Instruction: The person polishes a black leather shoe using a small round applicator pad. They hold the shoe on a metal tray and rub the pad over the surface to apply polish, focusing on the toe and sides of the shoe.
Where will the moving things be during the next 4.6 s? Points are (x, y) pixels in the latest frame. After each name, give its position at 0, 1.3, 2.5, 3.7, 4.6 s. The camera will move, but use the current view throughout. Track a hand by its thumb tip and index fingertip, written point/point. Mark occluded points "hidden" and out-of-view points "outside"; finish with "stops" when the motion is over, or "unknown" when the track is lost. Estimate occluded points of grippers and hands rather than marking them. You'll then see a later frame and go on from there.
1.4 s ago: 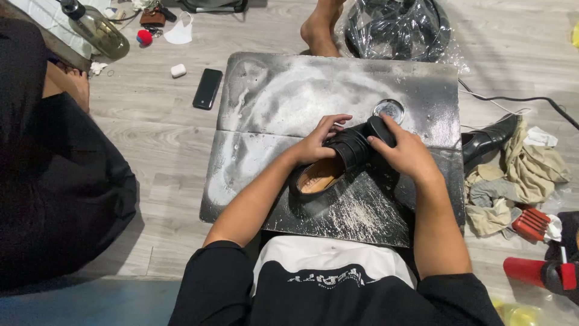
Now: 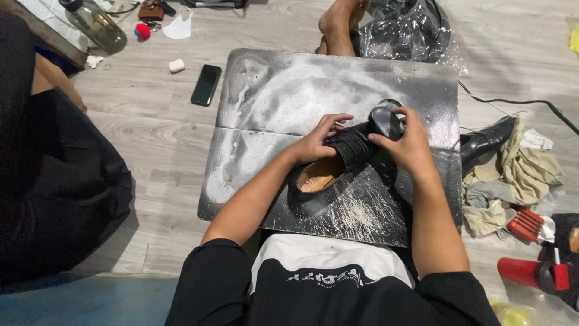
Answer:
black oval polishing brush: (385, 124) (389, 120) (379, 124) (374, 126) (373, 127)
right hand: (369, 139)/(392, 113) (377, 134)/(394, 109) (370, 138)/(383, 111) (365, 140)/(375, 109) (364, 141)/(374, 111)

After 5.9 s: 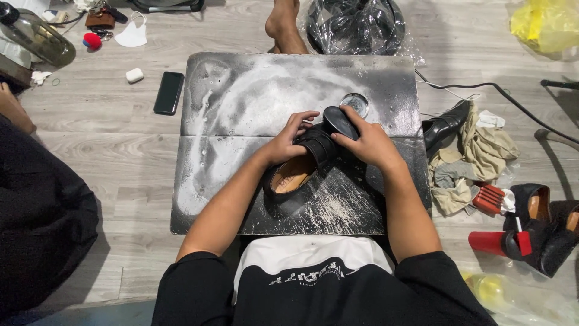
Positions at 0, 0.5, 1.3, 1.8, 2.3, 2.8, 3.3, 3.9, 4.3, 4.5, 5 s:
black oval polishing brush: (341, 123) (340, 123) (370, 46) (332, 121) (333, 119) (330, 119) (347, 123) (344, 128) (347, 123) (357, 128) (342, 131)
left hand: (306, 150)/(318, 112) (309, 151)/(318, 112) (309, 148)/(318, 109) (309, 152)/(314, 105) (23, 74)/outside (199, 81)/(193, 61) (313, 148)/(318, 110) (313, 156)/(316, 112) stops
right hand: (334, 139)/(341, 108) (334, 139)/(340, 107) (352, 67)/(379, 27) (326, 133)/(331, 109) (327, 127)/(329, 107) (326, 128)/(329, 107) (341, 137)/(343, 111) (338, 139)/(338, 114) (338, 138)/(341, 112) (348, 140)/(348, 118) (339, 142)/(340, 116)

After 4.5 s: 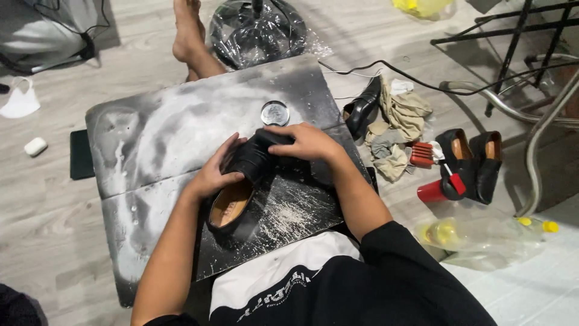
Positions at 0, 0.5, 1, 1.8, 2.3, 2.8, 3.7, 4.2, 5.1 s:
black oval polishing brush: (273, 139) (262, 146) (267, 134) (266, 138) (262, 142) (272, 125) (265, 130) (262, 135) (260, 139)
left hand: (246, 179)/(237, 134) (246, 176)/(237, 134) (242, 174)/(235, 132) (242, 174)/(235, 132) (242, 176)/(235, 133) (241, 176)/(234, 134) (241, 176)/(232, 131) (240, 176)/(222, 127) (240, 176)/(227, 130)
right hand: (267, 154)/(263, 132) (261, 158)/(256, 132) (264, 150)/(260, 126) (260, 151)/(261, 127) (258, 162)/(253, 137) (266, 145)/(266, 118) (256, 151)/(255, 127) (257, 155)/(253, 131) (254, 157)/(250, 133)

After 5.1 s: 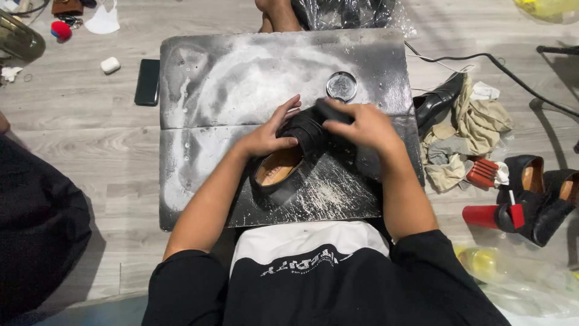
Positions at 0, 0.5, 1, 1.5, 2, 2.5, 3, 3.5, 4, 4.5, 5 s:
black leather shoe: (294, 148) (295, 147) (293, 145) (296, 145) (308, 151) (310, 149) (300, 150) (297, 150) stops
black oval polishing brush: (333, 112) (337, 103) (337, 101) (339, 102) (500, 76) (521, 90) (339, 118) (342, 110) (332, 110) (342, 104) (345, 104)
left hand: (299, 144)/(298, 96) (300, 142)/(303, 102) (301, 143)/(303, 101) (301, 143)/(305, 102) (309, 149)/(315, 111) (308, 149)/(314, 111) (308, 147)/(310, 102) (302, 149)/(304, 103) stops
right hand: (323, 129)/(323, 103) (329, 116)/(337, 86) (330, 113)/(337, 87) (332, 115)/(336, 87) (510, 85)/(512, 63) (536, 97)/(555, 81) (338, 128)/(333, 102) (337, 125)/(337, 96) (330, 124)/(331, 100) (330, 126)/(335, 98) (329, 120)/(337, 102)

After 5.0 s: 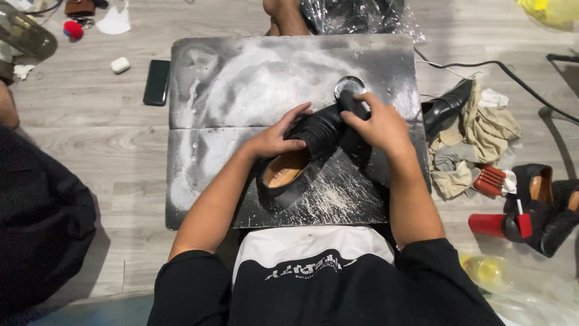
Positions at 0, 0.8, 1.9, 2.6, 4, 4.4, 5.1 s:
black leather shoe: (302, 149) (300, 149) (300, 150) (303, 151) (302, 149) (306, 127) (306, 130)
black oval polishing brush: (354, 106) (341, 115) (338, 118) (331, 127) (346, 113) (332, 118) (326, 129)
left hand: (307, 146)/(310, 104) (307, 145)/(310, 104) (306, 145)/(309, 104) (306, 145)/(310, 105) (307, 143)/(312, 107) (291, 108)/(303, 97) (291, 112)/(305, 100)
right hand: (338, 122)/(346, 104) (334, 131)/(338, 106) (334, 131)/(337, 102) (328, 136)/(327, 109) (337, 128)/(337, 102) (330, 140)/(328, 95) (321, 152)/(314, 109)

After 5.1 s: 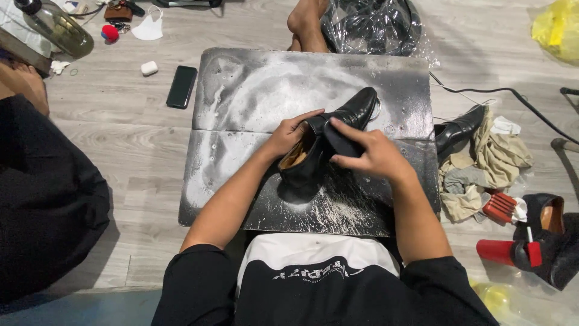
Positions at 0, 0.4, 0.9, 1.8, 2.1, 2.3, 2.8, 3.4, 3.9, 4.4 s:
black leather shoe: (321, 140) (328, 143) (332, 149) (330, 124) (332, 128) (333, 133) (331, 130) (331, 131) (328, 126) (330, 131)
black oval polishing brush: (342, 140) (364, 110) (311, 121) (336, 156) (337, 174) (323, 131) (342, 171) (343, 174) (332, 147) (335, 160)
left hand: (309, 122)/(322, 112) (320, 135)/(327, 118) (320, 133)/(310, 106) (345, 168)/(346, 130) (346, 186)/(351, 149) (342, 152)/(337, 117) (350, 179)/(354, 148) (348, 183)/(354, 157) (341, 163)/(343, 134) (339, 172)/(343, 140)
right hand: (335, 162)/(332, 121) (353, 124)/(372, 103) (324, 156)/(336, 106) (349, 129)/(339, 105) (347, 126)/(338, 104) (347, 126)/(338, 107) (339, 123)/(337, 106) (342, 127)/(335, 107) stops

